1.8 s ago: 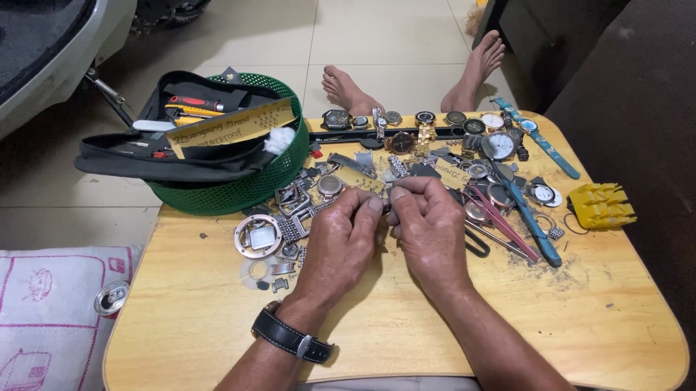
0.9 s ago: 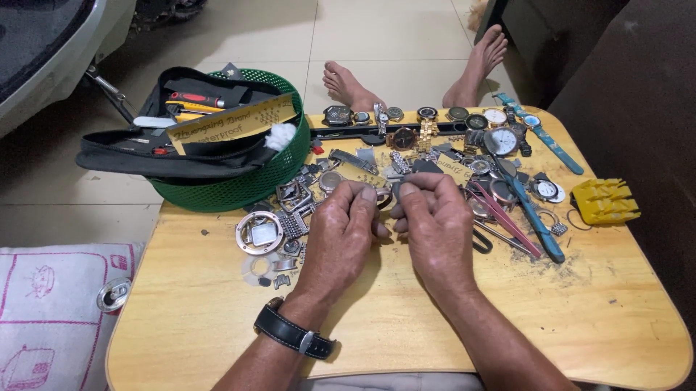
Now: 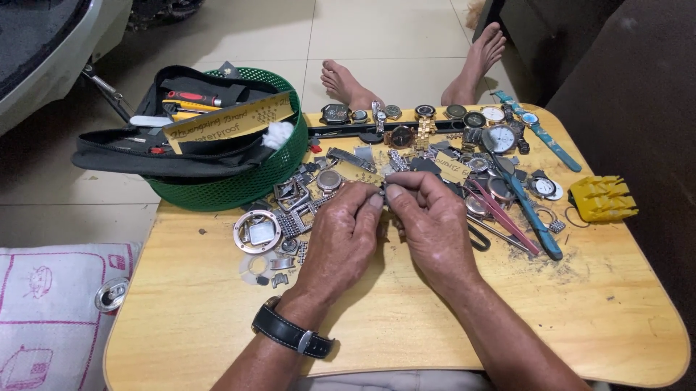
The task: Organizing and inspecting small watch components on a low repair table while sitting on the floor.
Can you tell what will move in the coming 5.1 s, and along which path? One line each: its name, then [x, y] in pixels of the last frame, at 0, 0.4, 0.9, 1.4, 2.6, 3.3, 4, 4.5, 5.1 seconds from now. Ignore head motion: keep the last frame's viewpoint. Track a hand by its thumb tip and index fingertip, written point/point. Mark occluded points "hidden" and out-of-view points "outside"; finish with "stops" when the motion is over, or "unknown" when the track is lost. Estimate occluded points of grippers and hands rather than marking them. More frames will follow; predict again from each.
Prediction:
small dark gray sandpaper piece: [385, 190] [385, 191] [386, 190] [388, 189] [386, 189] [387, 190] [388, 188] [403, 184] [389, 195]
right hand: [391, 190]/[389, 180] [395, 189]/[391, 180] [396, 192]/[390, 181] [398, 188]/[391, 178] [395, 195]/[382, 182] [399, 195]/[385, 180] [401, 193]/[390, 178] [416, 184]/[409, 168] [401, 195]/[386, 186]

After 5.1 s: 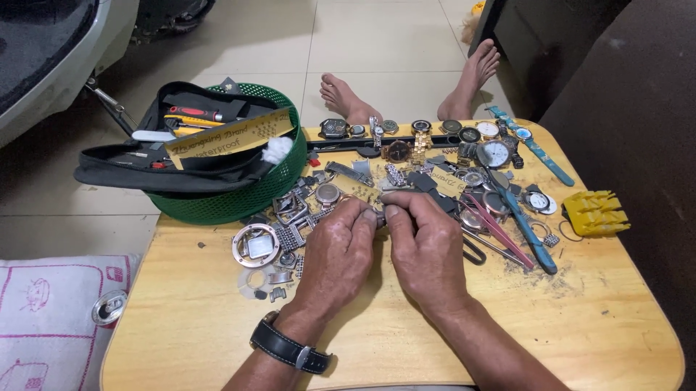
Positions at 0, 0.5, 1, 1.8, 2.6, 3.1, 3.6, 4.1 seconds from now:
small dark gray sandpaper piece: [385, 209] [384, 209] [398, 199] [385, 206] stops
right hand: [397, 209]/[383, 199] [396, 210]/[383, 202] [413, 202]/[401, 189] [397, 213]/[386, 200] [399, 207]/[388, 196] [398, 205]/[389, 195] [398, 205]/[388, 196] [394, 207]/[384, 200]

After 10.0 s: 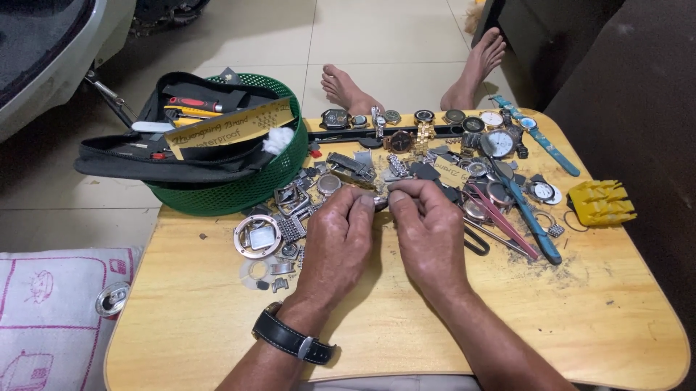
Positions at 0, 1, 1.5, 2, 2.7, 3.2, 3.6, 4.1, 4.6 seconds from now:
left hand: [361, 198]/[380, 205] [362, 199]/[377, 209] [371, 201]/[386, 208] [374, 202]/[389, 206] [376, 206]/[389, 211] [376, 206]/[389, 211] [372, 206]/[386, 211] [375, 208]/[388, 211] [372, 202]/[386, 206]

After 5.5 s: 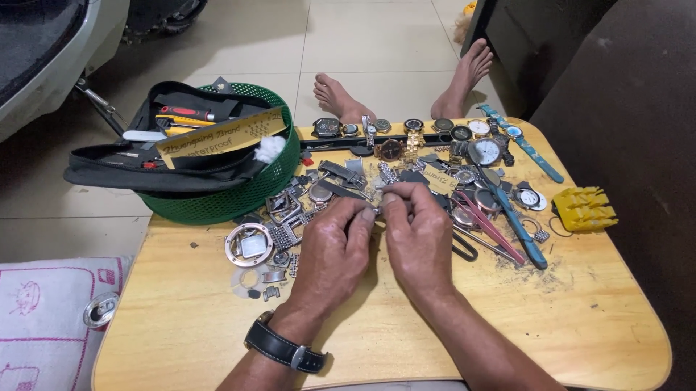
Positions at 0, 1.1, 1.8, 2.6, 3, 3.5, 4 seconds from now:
right hand: [395, 202]/[386, 191] [394, 203]/[385, 194] [409, 194]/[402, 181] [388, 205]/[377, 197] stops

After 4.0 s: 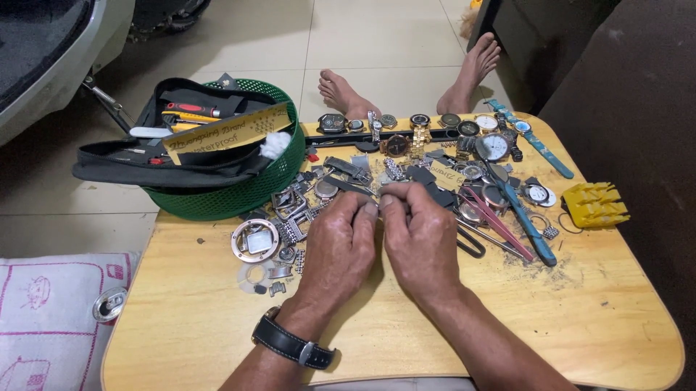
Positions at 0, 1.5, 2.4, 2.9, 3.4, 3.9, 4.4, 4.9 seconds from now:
left hand: [365, 207]/[379, 212] [377, 217]/[388, 212] [369, 202]/[384, 207] [371, 208]/[385, 207] [371, 208]/[384, 205] [368, 210]/[384, 207] [374, 214]/[389, 211] [366, 208]/[383, 204]

